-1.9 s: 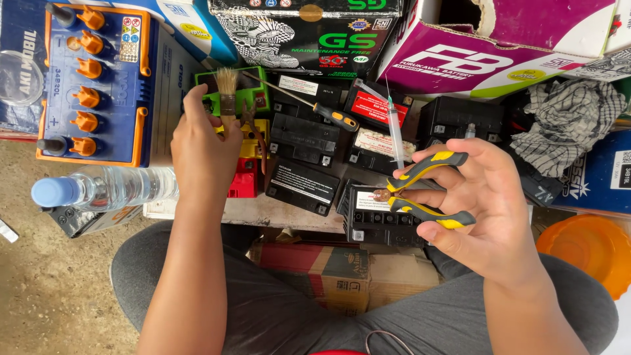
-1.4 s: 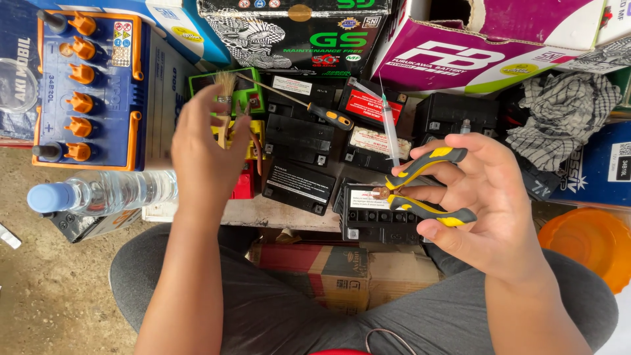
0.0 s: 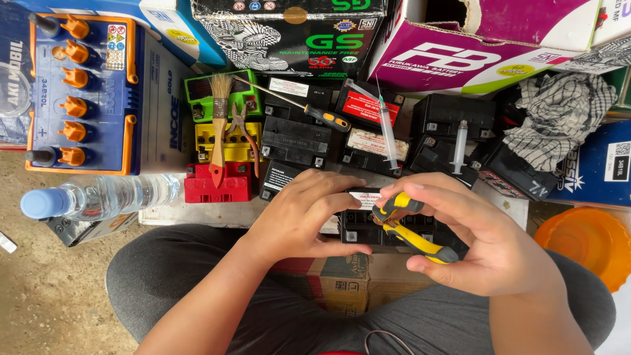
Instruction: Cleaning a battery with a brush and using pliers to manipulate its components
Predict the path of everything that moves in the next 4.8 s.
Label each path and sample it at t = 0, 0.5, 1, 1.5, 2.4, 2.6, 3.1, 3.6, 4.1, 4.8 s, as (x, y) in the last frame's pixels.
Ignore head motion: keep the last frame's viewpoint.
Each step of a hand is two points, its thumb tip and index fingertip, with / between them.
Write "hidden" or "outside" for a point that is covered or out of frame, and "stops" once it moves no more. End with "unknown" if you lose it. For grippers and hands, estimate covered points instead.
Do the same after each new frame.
yellow and gray pliers: (404, 221) (404, 218) (406, 219) (411, 214) (411, 210) (413, 206) (417, 198) (414, 198) (413, 207) (410, 208)
left hand: (371, 253)/(359, 200) (371, 254)/(357, 203) (372, 253)/(361, 207) (373, 252)/(362, 208) (376, 247)/(369, 216) (377, 248)/(370, 215) (364, 239)/(366, 210) (354, 226)/(358, 210) (358, 230)/(363, 218) (363, 234)/(363, 215)
right hand: (412, 263)/(405, 188) (412, 264)/(419, 192) (412, 266)/(434, 188) (419, 247)/(446, 185) (422, 246)/(447, 183) (426, 238)/(450, 176) (439, 221)/(456, 159) (432, 223)/(451, 161) (424, 241)/(450, 176) (422, 241)/(443, 178)

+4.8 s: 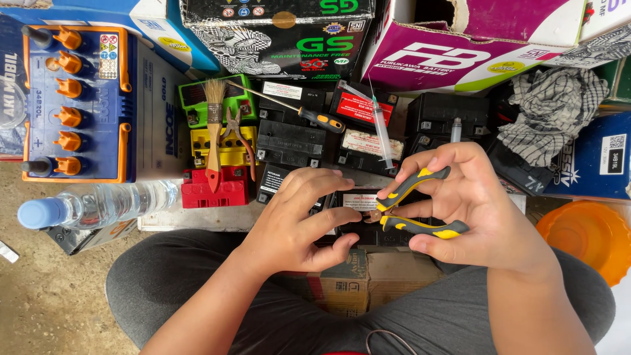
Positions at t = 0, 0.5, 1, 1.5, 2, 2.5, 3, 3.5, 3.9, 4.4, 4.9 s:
left hand: (357, 235)/(355, 216) (355, 230)/(356, 217) (351, 228)/(354, 221) (353, 230)/(355, 223) (358, 236)/(362, 230) (358, 236)/(359, 235) (353, 231)/(367, 227) (289, 138)/(294, 127) (284, 139)/(295, 128) (277, 137)/(291, 124) (266, 135)/(277, 116)

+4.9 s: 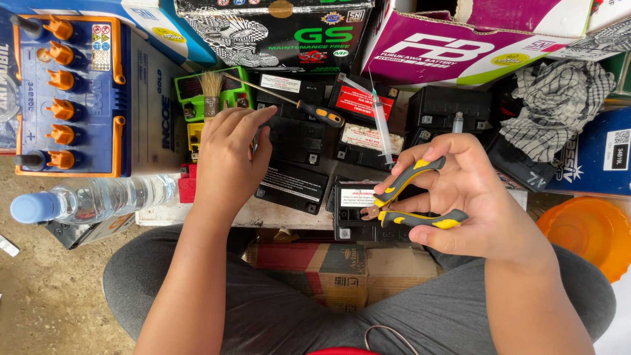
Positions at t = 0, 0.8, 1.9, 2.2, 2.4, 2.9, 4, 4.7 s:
yellow and gray pliers: (398, 202) (410, 208) (412, 222) (410, 222) (410, 220) (415, 207) (417, 202) (408, 202)
left hand: (262, 129)/(273, 110) (371, 250)/(364, 181) (372, 247)/(362, 215) (371, 246)/(369, 215) (370, 247)/(370, 216) (373, 247)/(372, 215) (371, 244)/(370, 215) (361, 225)/(363, 218)
right hand: (412, 231)/(429, 167) (420, 246)/(410, 164) (407, 252)/(427, 204) (400, 251)/(430, 205) (400, 251)/(435, 205) (413, 236)/(442, 184) (422, 228)/(447, 175) (412, 225)/(433, 173)

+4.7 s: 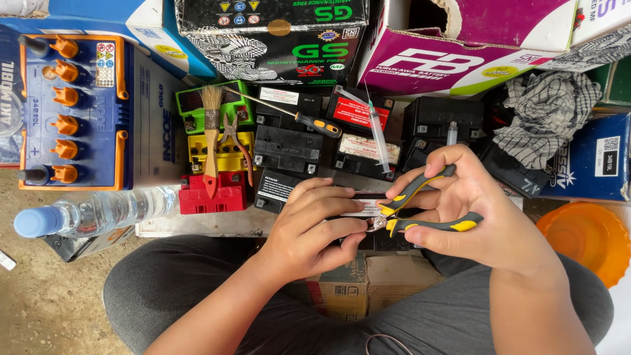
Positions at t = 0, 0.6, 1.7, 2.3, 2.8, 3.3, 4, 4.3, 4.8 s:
yellow and gray pliers: (406, 210) (402, 209) (401, 207) (401, 205) (423, 210) (423, 226) (428, 221) (427, 213) (425, 210)
left hand: (361, 233)/(363, 226) (358, 231)/(355, 223) (270, 149)/(275, 141) (268, 148)/(268, 123) (377, 276)/(371, 203) (377, 259)/(370, 202) (378, 255)/(383, 224) stops
right hand: (410, 232)/(429, 181) (410, 230)/(427, 179) (407, 228)/(425, 180) (409, 227)/(422, 171) (425, 243)/(426, 161) (418, 265)/(408, 194) (420, 255)/(439, 198) (428, 242)/(442, 187) (430, 238)/(438, 182)

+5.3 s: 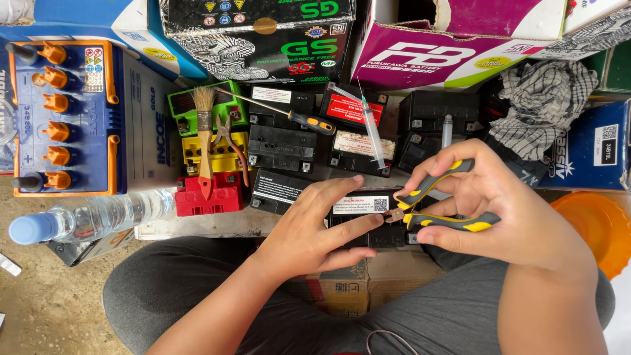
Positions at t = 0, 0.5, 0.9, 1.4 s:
yellow and gray pliers: (420, 206) (421, 220) (421, 217) (418, 207)
right hand: (426, 237)/(436, 180) (421, 254)/(434, 199) (423, 251)/(434, 195) (420, 236)/(431, 178)

